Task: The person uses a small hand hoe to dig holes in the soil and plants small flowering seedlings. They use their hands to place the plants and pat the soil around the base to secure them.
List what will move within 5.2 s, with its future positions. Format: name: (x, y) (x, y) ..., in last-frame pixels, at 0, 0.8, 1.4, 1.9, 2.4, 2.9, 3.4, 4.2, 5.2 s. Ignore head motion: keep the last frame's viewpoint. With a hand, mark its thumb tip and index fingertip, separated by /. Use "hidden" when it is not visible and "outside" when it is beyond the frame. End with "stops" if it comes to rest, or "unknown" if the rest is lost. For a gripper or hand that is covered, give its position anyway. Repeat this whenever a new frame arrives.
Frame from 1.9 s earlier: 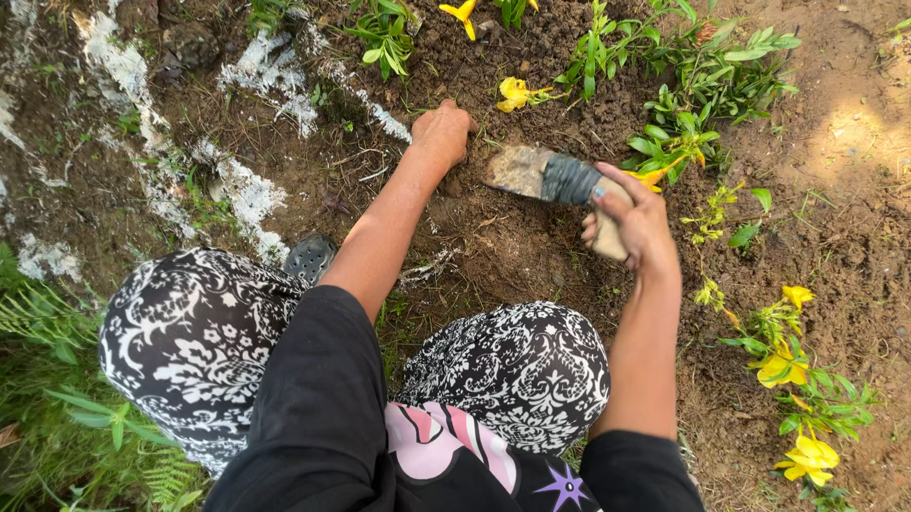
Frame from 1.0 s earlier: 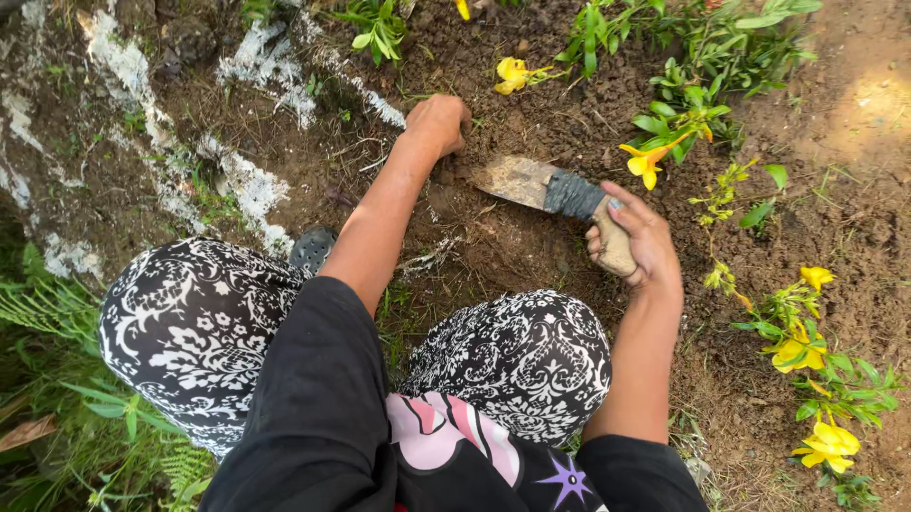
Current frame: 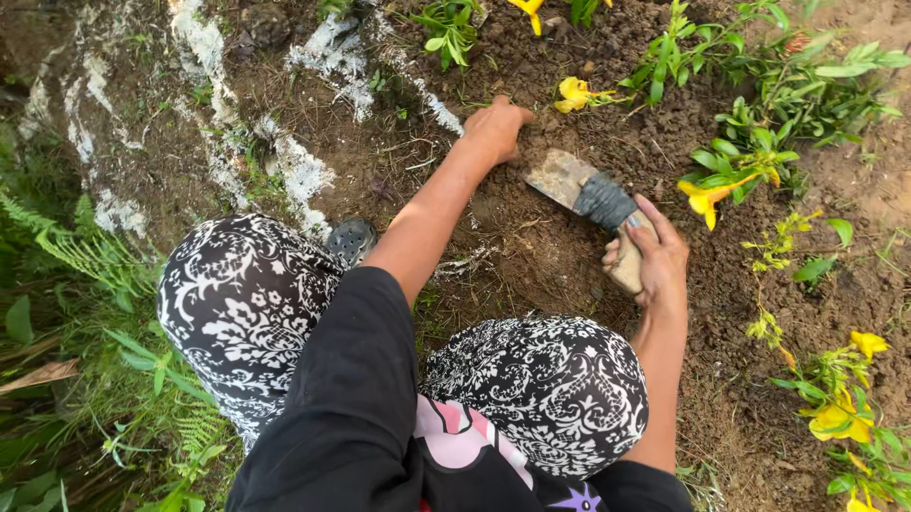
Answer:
hand hoe blade with taped wooden handle: (598, 201) (602, 189) (676, 157) (599, 165) (657, 160) (590, 191) (589, 176) (624, 180) (609, 184)
left hand: (506, 152)/(536, 115) (503, 177)/(529, 125) (488, 151)/(513, 121) (486, 147)/(518, 107) (492, 157)/(507, 124) (491, 156)/(508, 121) (489, 148)/(501, 129) (487, 139)/(496, 127) (500, 148)/(530, 107)
right hand: (635, 227)/(641, 196) (637, 221)/(641, 188) (700, 197)/(724, 124) (632, 192)/(639, 160) (689, 176)/(692, 122) (628, 216)/(629, 186) (619, 188)/(616, 155) (654, 197)/(659, 149) (632, 206)/(637, 170)

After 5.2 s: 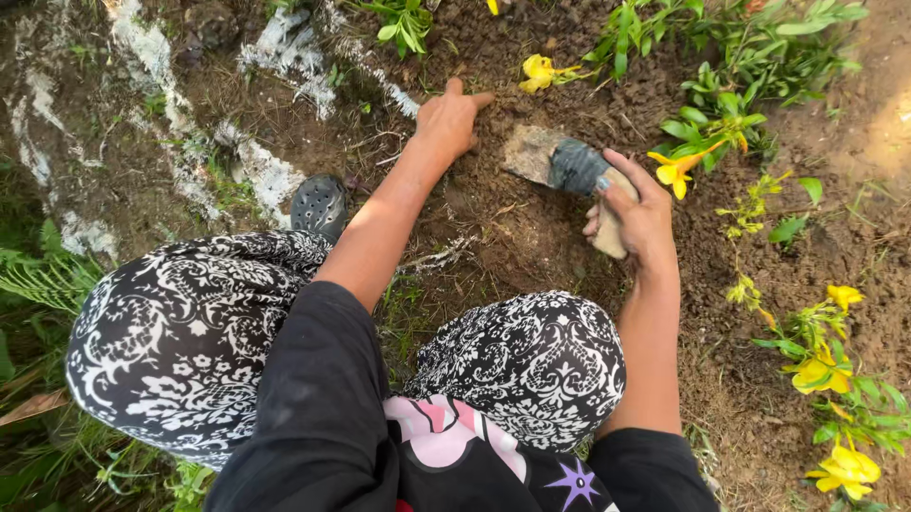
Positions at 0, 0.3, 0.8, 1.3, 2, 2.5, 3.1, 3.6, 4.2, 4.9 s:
hand hoe blade with taped wooden handle: (572, 166) (570, 168) (573, 162) (652, 183) (684, 199) (688, 186) (696, 188) (679, 197) (626, 222) (626, 222)
small green leafy seedling: hidden hidden hidden hidden (771, 65) (771, 66) (747, 58) (640, 40) (556, 117) (518, 119)
left hand: (463, 141)/(488, 95) (460, 131)/(477, 120) (462, 125)/(469, 117) (542, 102)/(548, 98) (695, 78)/(722, 36) (701, 69)/(719, 49) (701, 49)/(705, 39) (592, 63)/(596, 60) (525, 124)/(533, 116) (492, 118)/(501, 109)
right hand: (597, 186)/(599, 150) (600, 196)/(603, 157) (598, 181)/(598, 151) (677, 225)/(693, 176) (689, 233)/(703, 194) (693, 226)/(706, 183) (701, 221)/(718, 174) (671, 221)/(699, 167) (570, 173)/(586, 147) (509, 130)/(506, 119)

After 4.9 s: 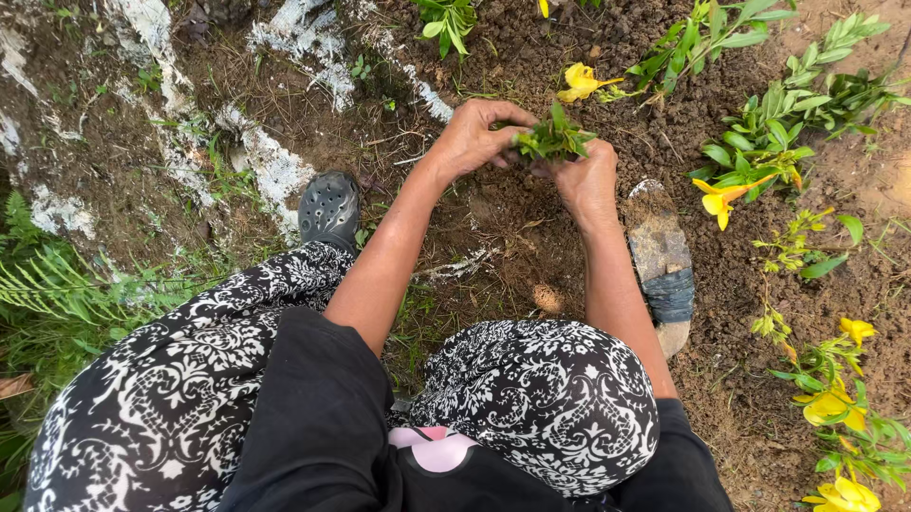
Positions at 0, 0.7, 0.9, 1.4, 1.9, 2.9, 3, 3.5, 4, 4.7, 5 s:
small green leafy seedling: (552, 139) (519, 161) (513, 167) (516, 150) stops
yellow flower sprig: (585, 84) (585, 84) (585, 84) (585, 84) (585, 84) (585, 84) (585, 84) (572, 103) (568, 84) (550, 93) (539, 95)
long-leaved green cutting: (723, 31) (723, 31) (723, 31) (723, 31) (723, 31) (735, 22) (739, 18) (881, 30) (910, 66) hidden hidden
left hand: (522, 134)/(531, 124) (473, 190)/(484, 118) (478, 180)/(499, 128) (492, 189)/(519, 87) (486, 164)/(517, 109) (491, 115)/(522, 96) (502, 115)/(527, 111) (573, 112)/(576, 87) (550, 76)/(564, 79) (516, 105)/(544, 90) (513, 103)/(542, 96)
right hand: (539, 148)/(536, 136) (529, 171)/(519, 157) (534, 177)/(518, 156) (555, 156)/(551, 94) (531, 197)/(528, 130) (670, 113)/(663, 99) (715, 89)/(683, 96) (829, 54)/(829, 62) (777, 107)/(768, 99) (582, 120)/(583, 134) (563, 154)/(546, 104)

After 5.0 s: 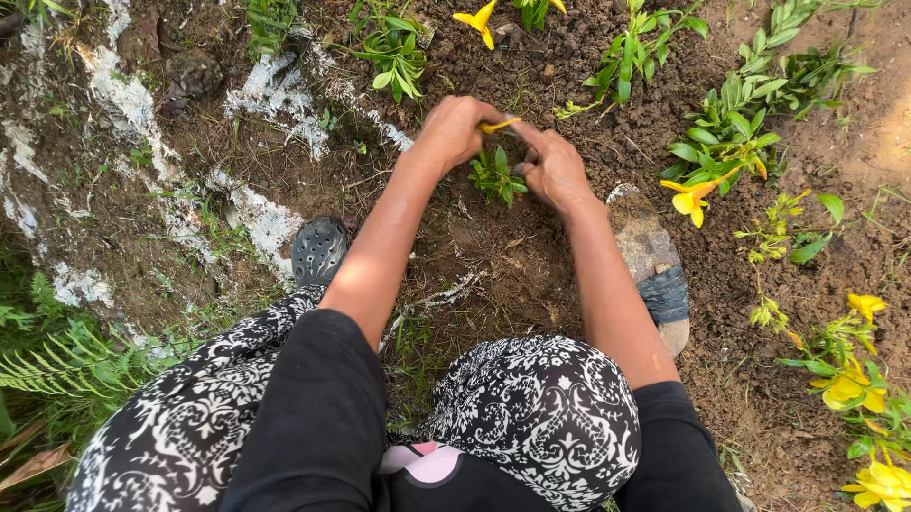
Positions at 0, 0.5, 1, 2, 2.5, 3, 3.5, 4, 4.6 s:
hand hoe blade with taped wooden handle: (659, 277) (659, 277) (659, 277) (649, 290) (648, 292) (609, 137) outside outside outside
yellow flower sprig: (494, 125) (476, 145) (462, 161) (543, 137) (594, 150) outside outside outside outside
left hand: (472, 135)/(499, 125) (456, 203)/(476, 138) (444, 169)/(463, 159) (523, 137)/(536, 135) (572, 153)/(582, 149) (579, 38)/outside outside outside outside
right hand: (528, 175)/(504, 131) (512, 161)/(497, 166) (502, 189)/(507, 191) (644, 312)/(686, 277) (642, 304)/(672, 279) (605, 153)/(614, 74) outside outside outside

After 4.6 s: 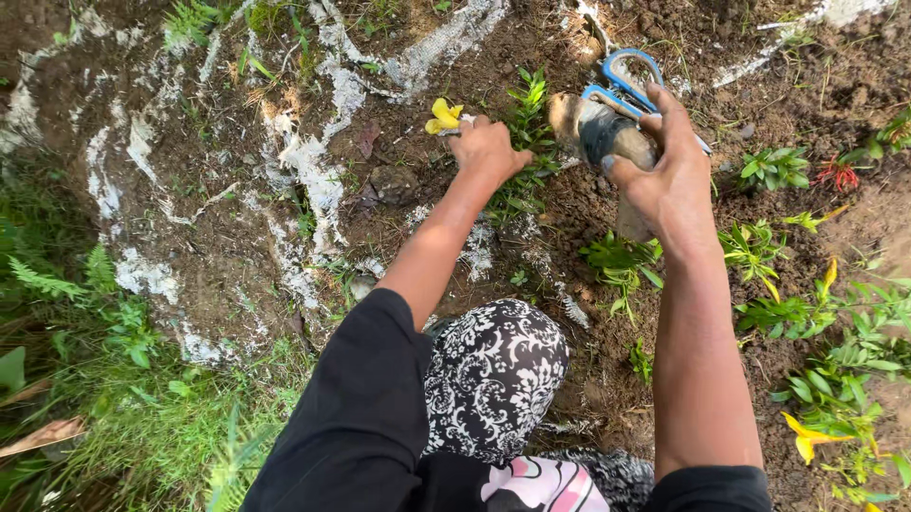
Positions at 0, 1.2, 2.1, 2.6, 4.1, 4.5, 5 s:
hand hoe blade with taped wooden handle: (612, 139) (598, 81) (591, 78) (570, 122) (560, 135) (593, 91) (560, 141)
left hand: (530, 158)/(494, 145) (494, 65)/(500, 54) (473, 102)/(485, 57) (484, 98)/(497, 68) (468, 112)/(488, 71) (471, 103)/(487, 70) (475, 105)/(483, 73)
right hand: (619, 169)/(659, 97) (611, 86)/(624, 42) (600, 98)/(614, 57) (596, 138)/(597, 123) (591, 146)/(593, 121) (627, 111)/(638, 61) (589, 154)/(593, 132)

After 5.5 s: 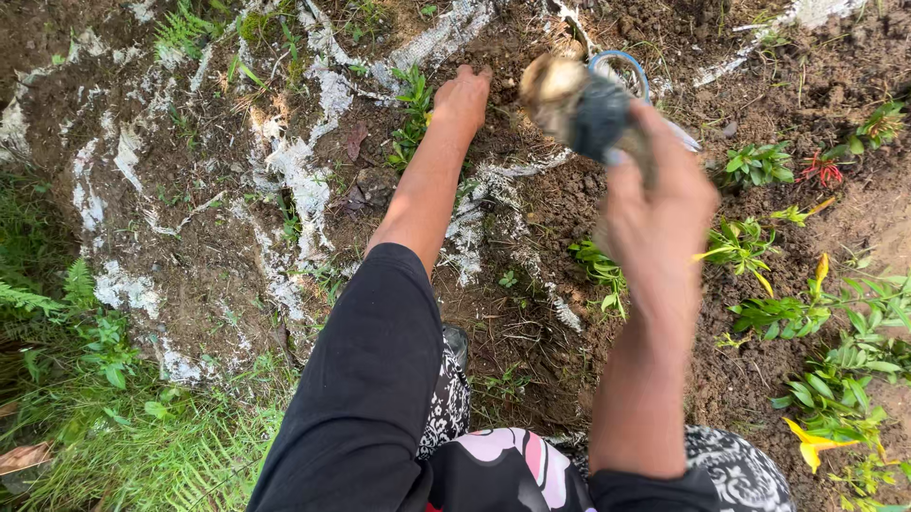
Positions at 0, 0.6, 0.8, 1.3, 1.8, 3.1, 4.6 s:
hand hoe blade with taped wooden handle: (592, 117) (566, 158) (595, 128) (568, 154) (622, 108) (564, 160) (556, 142)
right hand: (604, 169)/(618, 118) (593, 172)/(601, 151) (623, 162)/(645, 115) (598, 177)/(605, 150) (648, 157)/(666, 106) (604, 181)/(607, 157) (579, 164)/(586, 134)

